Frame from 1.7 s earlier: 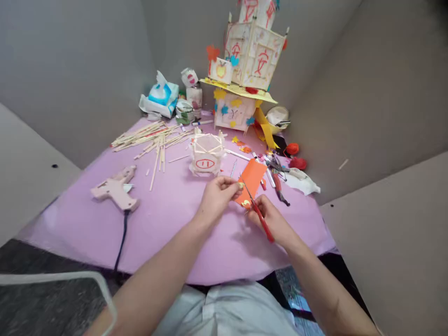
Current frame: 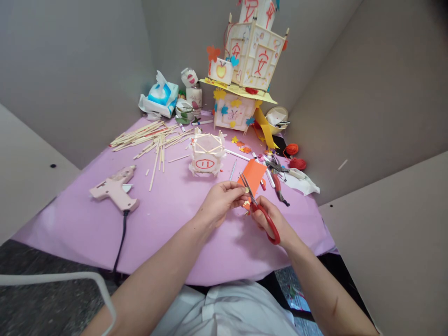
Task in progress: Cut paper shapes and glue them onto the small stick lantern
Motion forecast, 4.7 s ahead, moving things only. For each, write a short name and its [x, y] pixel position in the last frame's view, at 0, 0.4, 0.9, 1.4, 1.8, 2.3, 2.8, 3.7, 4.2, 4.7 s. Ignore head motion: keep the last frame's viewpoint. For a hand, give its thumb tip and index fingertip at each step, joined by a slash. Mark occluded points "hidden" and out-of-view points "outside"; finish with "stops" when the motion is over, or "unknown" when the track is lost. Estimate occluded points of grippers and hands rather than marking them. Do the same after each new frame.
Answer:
red-handled scissors: [256, 205] [260, 203] [262, 169] [258, 171] [259, 172] [261, 173] [266, 170] [259, 173] [262, 173] [262, 176]
small yellow paper cutout: [246, 190] [239, 179] [243, 176] [243, 179] [244, 180] [245, 183] [240, 178] [244, 182] stops
left hand: [248, 190]/[245, 190] [240, 180]/[235, 180] [245, 175]/[241, 178] [243, 179]/[241, 181] [244, 180]/[241, 182] [245, 182]/[243, 184] [240, 177]/[238, 179] [245, 182]/[242, 183] stops
right hand: [251, 209]/[255, 213] [250, 208]/[260, 207] [247, 174]/[256, 173] [246, 177]/[253, 175] [247, 178]/[254, 176] [248, 181]/[255, 176] [252, 176]/[261, 174] [245, 179]/[256, 176] [249, 181]/[255, 176] [248, 181]/[258, 178]

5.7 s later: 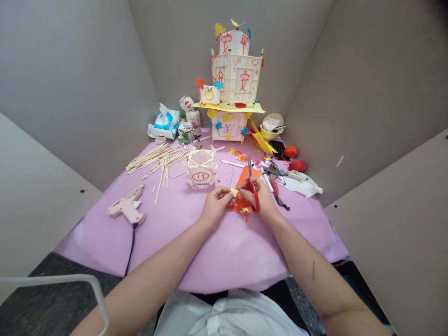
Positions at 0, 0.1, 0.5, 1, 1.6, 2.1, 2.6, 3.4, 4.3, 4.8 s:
small yellow paper cutout: [234, 191] [231, 189] [228, 187] [228, 188] [225, 200] hidden hidden [225, 190] [226, 197] [226, 200]
thin strip of gem stickers: [232, 175] [232, 175] [232, 175] [232, 175] [232, 175] [232, 175] [232, 175] [232, 175] [231, 185] [230, 190]
left hand: [236, 193]/[233, 193] [233, 192]/[230, 191] [229, 189]/[225, 188] [229, 189]/[227, 187] [222, 199]/[225, 201] [239, 212]/[242, 214] [248, 216]/[251, 219] [224, 189]/[225, 187] [238, 194]/[238, 197] [235, 185]/[233, 184]
right hand: [241, 190]/[248, 185] [243, 188]/[251, 184] [254, 185]/[260, 181] [254, 184]/[260, 179] [251, 186]/[258, 183] [249, 188]/[256, 185] [251, 187]/[257, 185] [253, 184]/[259, 182] [249, 187]/[255, 184] [248, 189]/[253, 184]

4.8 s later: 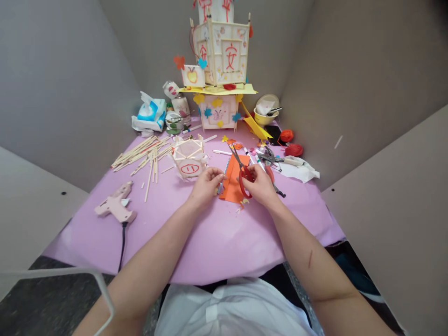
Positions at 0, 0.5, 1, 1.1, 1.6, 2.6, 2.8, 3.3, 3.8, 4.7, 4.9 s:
red-handled scissors: [242, 170] [245, 173] [242, 176] [242, 176] [243, 177] [236, 177] [237, 177] [242, 175] [241, 175] [232, 181] [232, 181]
left hand: [225, 176]/[223, 175] [231, 180]/[225, 173] [229, 181]/[223, 174] [229, 181]/[223, 174] [230, 183]/[228, 176] [229, 186]/[230, 175] [230, 186]/[228, 176] [230, 184]/[235, 183] [233, 187]/[237, 189] [223, 174]/[222, 173] [223, 175]/[223, 174]
right hand: [240, 178]/[245, 174] [237, 179]/[244, 171] [232, 183]/[240, 175] [232, 183]/[240, 175] [235, 182]/[241, 174] [234, 186]/[238, 178] [234, 186]/[238, 178] [234, 184]/[240, 183] [235, 185]/[239, 186] [230, 192]/[237, 183] [230, 191]/[237, 183]

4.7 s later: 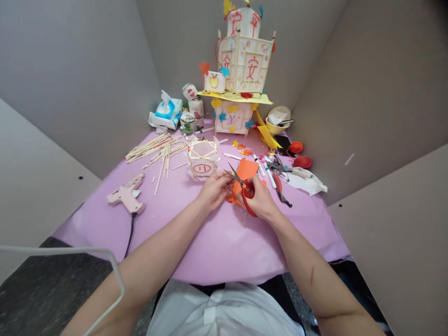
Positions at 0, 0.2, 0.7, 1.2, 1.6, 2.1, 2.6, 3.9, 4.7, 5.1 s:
red-handled scissors: [243, 185] [243, 185] [243, 185] [243, 184] [243, 183] [243, 184] [246, 183] [244, 185] [255, 179] [254, 179]
left hand: [236, 177]/[235, 176] [236, 178]/[235, 176] [236, 178]/[235, 177] [238, 179]/[238, 179] [238, 181]/[238, 179] [237, 182]/[236, 180] [237, 180]/[235, 179] [238, 182]/[238, 179] [240, 180]/[237, 180] [239, 186]/[242, 188]
right hand: [239, 195]/[247, 187] [239, 194]/[247, 187] [240, 194]/[247, 187] [242, 193]/[249, 187] [243, 192]/[250, 188] [240, 193]/[251, 190] [238, 193]/[252, 186] [240, 193]/[252, 189] [256, 185]/[259, 179] [253, 183]/[256, 180]

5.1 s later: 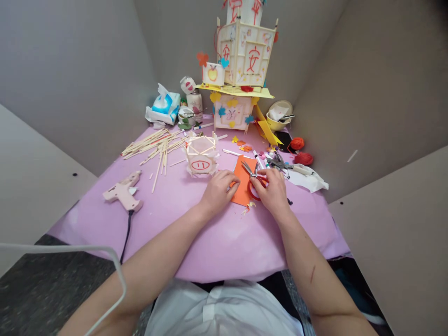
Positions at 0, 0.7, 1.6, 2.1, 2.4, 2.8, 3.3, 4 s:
right hand: [252, 180]/[256, 177] [248, 184]/[246, 187] stops

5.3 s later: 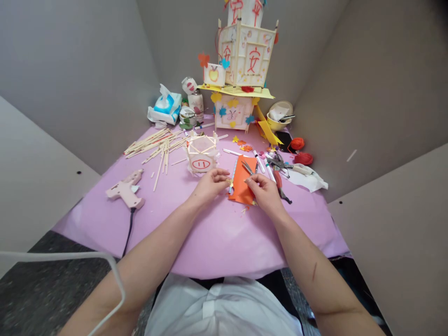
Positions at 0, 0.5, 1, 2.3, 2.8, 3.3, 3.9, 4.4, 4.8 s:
red-handled scissors: [253, 175] [253, 175] [253, 175] [256, 176] [263, 178] stops
small yellow paper cutout: [230, 189] [234, 182] [234, 178] [237, 182] [240, 182] [242, 182] [240, 182] [239, 185] [241, 186]
left hand: [232, 184]/[230, 175] [236, 185]/[232, 182] [238, 182]/[236, 181] [241, 184]/[237, 184] [242, 185]/[242, 184] [242, 185]/[244, 183] [240, 184]/[240, 185] [240, 185]/[240, 187] [242, 188]/[240, 190]

